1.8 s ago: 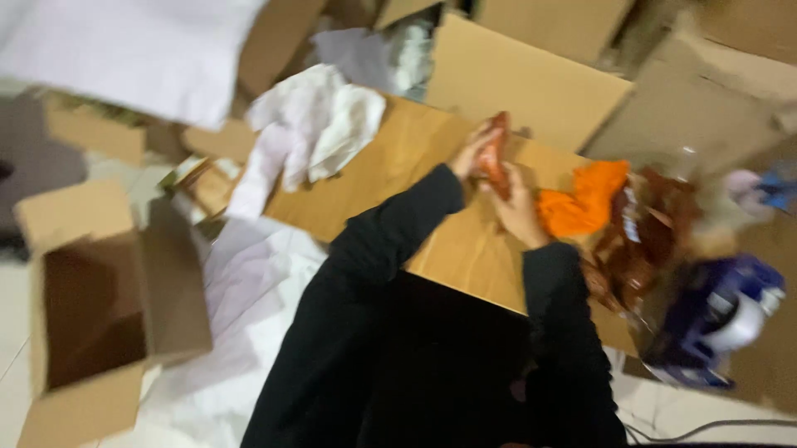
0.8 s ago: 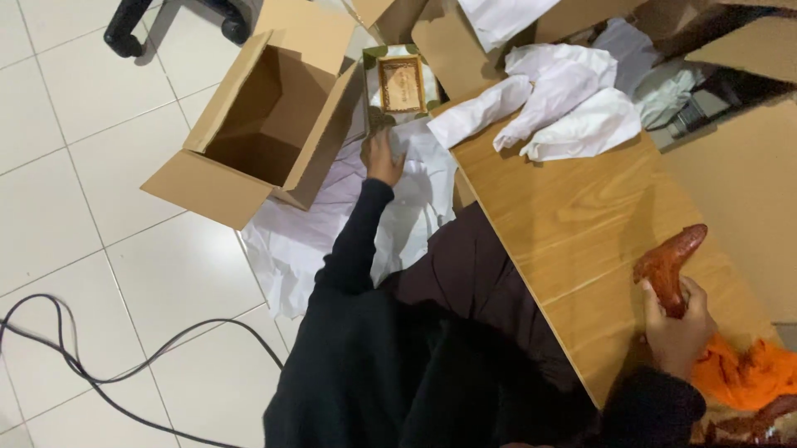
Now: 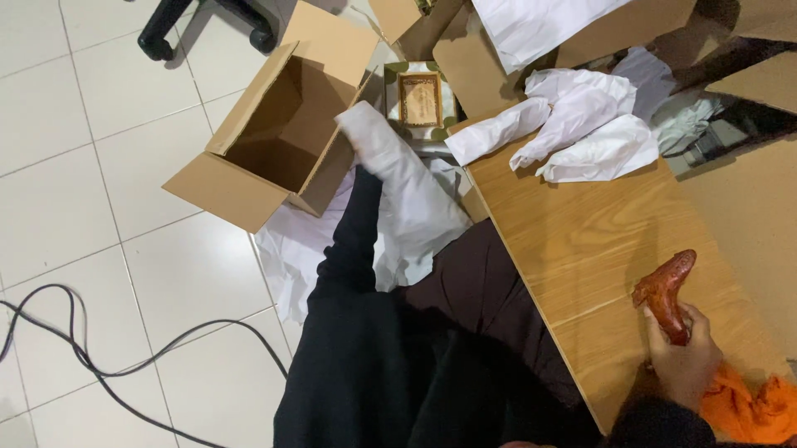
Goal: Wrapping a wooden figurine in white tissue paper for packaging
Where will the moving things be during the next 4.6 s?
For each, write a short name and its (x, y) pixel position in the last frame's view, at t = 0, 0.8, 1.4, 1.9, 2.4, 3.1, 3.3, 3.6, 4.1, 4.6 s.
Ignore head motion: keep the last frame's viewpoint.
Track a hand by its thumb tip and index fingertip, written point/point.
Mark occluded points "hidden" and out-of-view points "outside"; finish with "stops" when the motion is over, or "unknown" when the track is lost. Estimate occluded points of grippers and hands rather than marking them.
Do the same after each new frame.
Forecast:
carved wooden whale figurine: (663, 295) (756, 313) outside (695, 291) (640, 281) (642, 292) (634, 290) (644, 301) (659, 291) (659, 291)
white tissue paper sheet: (405, 199) (576, 252) (629, 289) (619, 284) (634, 280) (651, 308) (647, 309) (650, 307) (663, 308) (691, 306)
left hand: (383, 118)/(378, 103) (720, 160)/(792, 149) (700, 189)/(710, 191) (674, 221)/(701, 188) (525, 315)/(579, 320) (573, 432)/(628, 387) (552, 414)/(619, 393) (544, 373)/(574, 380) (539, 335)/(561, 340) (544, 272)/(554, 276)
right hand: (647, 312)/(680, 306) (738, 328)/(770, 339) outside (706, 326)/(741, 320) (653, 328)/(680, 318) (659, 335)/(666, 325) (631, 325)/(641, 315) (639, 349)/(672, 340) (590, 432)/(599, 404) (667, 430)/(674, 427)

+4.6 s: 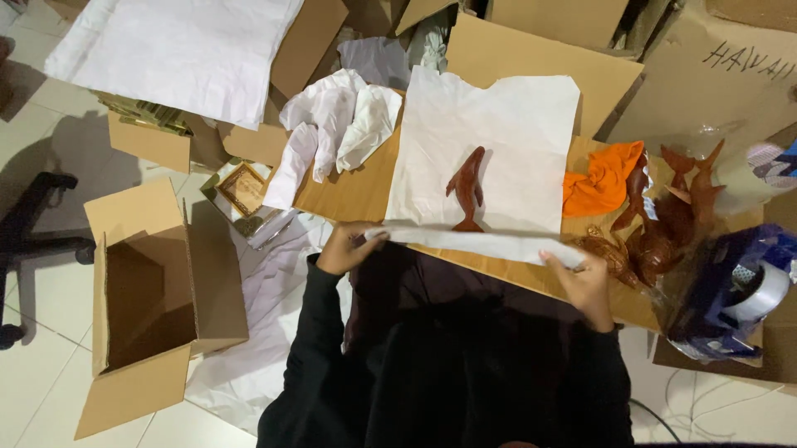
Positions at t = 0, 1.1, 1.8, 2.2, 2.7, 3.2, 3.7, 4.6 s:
white tissue paper sheet: (482, 174) (481, 163) (482, 160) (475, 163) (473, 168) (480, 189) stops
left hand: (383, 238)/(389, 235) (439, 224)/(429, 189) (473, 243)/(481, 214) (469, 243)/(480, 215) (467, 240)/(477, 213) (471, 245)/(478, 220) (474, 226)/(472, 202) (482, 196)/(486, 161)
right hand: (543, 261)/(544, 255) (466, 243)/(462, 219) (498, 158)/(499, 118) (459, 102)/(470, 74) (471, 106)/(473, 110) (466, 196)/(462, 197) (468, 209)/(465, 202) (481, 172)/(492, 145)

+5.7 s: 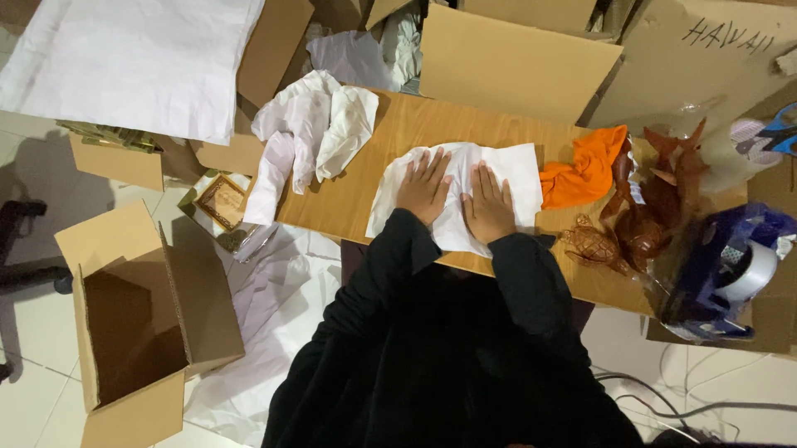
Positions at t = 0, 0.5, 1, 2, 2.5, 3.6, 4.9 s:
white tissue paper sheet: (457, 195) (458, 197) (457, 195) (461, 195) (462, 198) (458, 198) (439, 219)
left hand: (451, 180)/(449, 156) (453, 185)/(449, 156) (458, 228)/(467, 198) (455, 207)/(455, 204) (460, 208)/(468, 164) (462, 213)/(443, 165) (436, 221)/(443, 197)
right hand: (464, 194)/(475, 168) (460, 216)/(468, 181) (460, 228)/(468, 188) (464, 226)/(459, 207) (469, 223)/(465, 200) (467, 214)/(482, 181) (458, 219)/(461, 196)

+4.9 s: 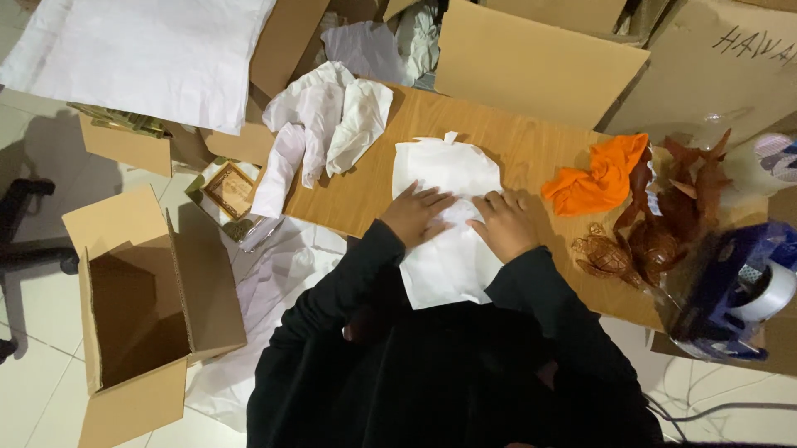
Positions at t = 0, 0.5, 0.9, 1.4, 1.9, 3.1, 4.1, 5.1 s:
white tissue paper sheet: (451, 221) (460, 223) (460, 223) (455, 228) (460, 226) (456, 238) (459, 243) (461, 243)
left hand: (448, 223)/(456, 199) (447, 220)/(456, 199) (447, 220)/(456, 200) (444, 221)/(433, 213) (452, 216)/(443, 205) (441, 208)/(423, 150) (433, 207)/(449, 194) (449, 222)/(464, 210)
right hand: (470, 222)/(474, 199) (480, 195)/(493, 160) (477, 198)/(489, 170) (485, 213)/(488, 201) (486, 210)/(476, 198) (500, 226)/(478, 226) (492, 225)/(482, 223) (486, 222)/(466, 218)

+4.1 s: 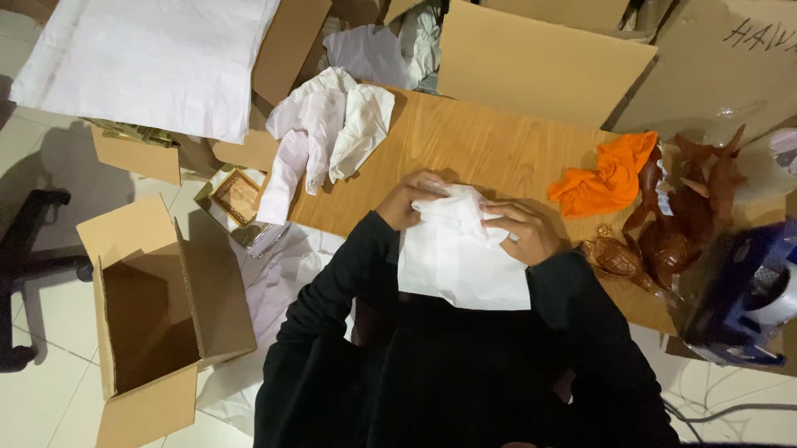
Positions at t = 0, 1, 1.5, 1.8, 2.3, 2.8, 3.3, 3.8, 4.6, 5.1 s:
white tissue paper sheet: (461, 246) (463, 246) (463, 246) (463, 246) (460, 244) (458, 244) (459, 247) (464, 249) (467, 249) (477, 238)
left hand: (434, 210)/(449, 197) (451, 225)/(466, 213) (450, 228)/(456, 225) (448, 230)/(456, 215) (413, 221)/(416, 211) (417, 224)/(410, 214) (464, 213)/(466, 178) (463, 220)/(463, 191) (462, 220)/(460, 191) (462, 215)/(458, 184)
right hand: (495, 228)/(484, 226) (488, 224)/(468, 221) (482, 235)/(476, 229) (474, 229)/(464, 209) (479, 223)/(459, 213) (479, 223)/(459, 218) (479, 226)/(467, 226) (477, 227)/(478, 195) (478, 223)/(477, 200) (500, 224)/(508, 186)

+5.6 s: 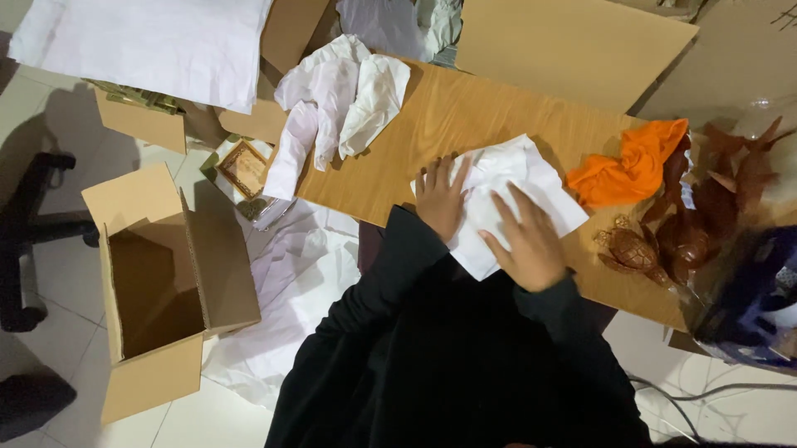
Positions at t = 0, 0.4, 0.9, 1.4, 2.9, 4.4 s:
white tissue paper sheet: (501, 203) (512, 188) (503, 187) (485, 178) (468, 202) (470, 210)
left hand: (465, 189)/(465, 154) (473, 235)/(467, 186) (470, 255)/(471, 247) (459, 228)/(466, 201) (461, 248)/(455, 219) (462, 235)/(452, 212)
right hand: (482, 231)/(494, 191) (458, 219)/(478, 175) (463, 239)/(471, 197) (492, 241)/(473, 207) (469, 179)/(476, 136) (492, 206)/(491, 211)

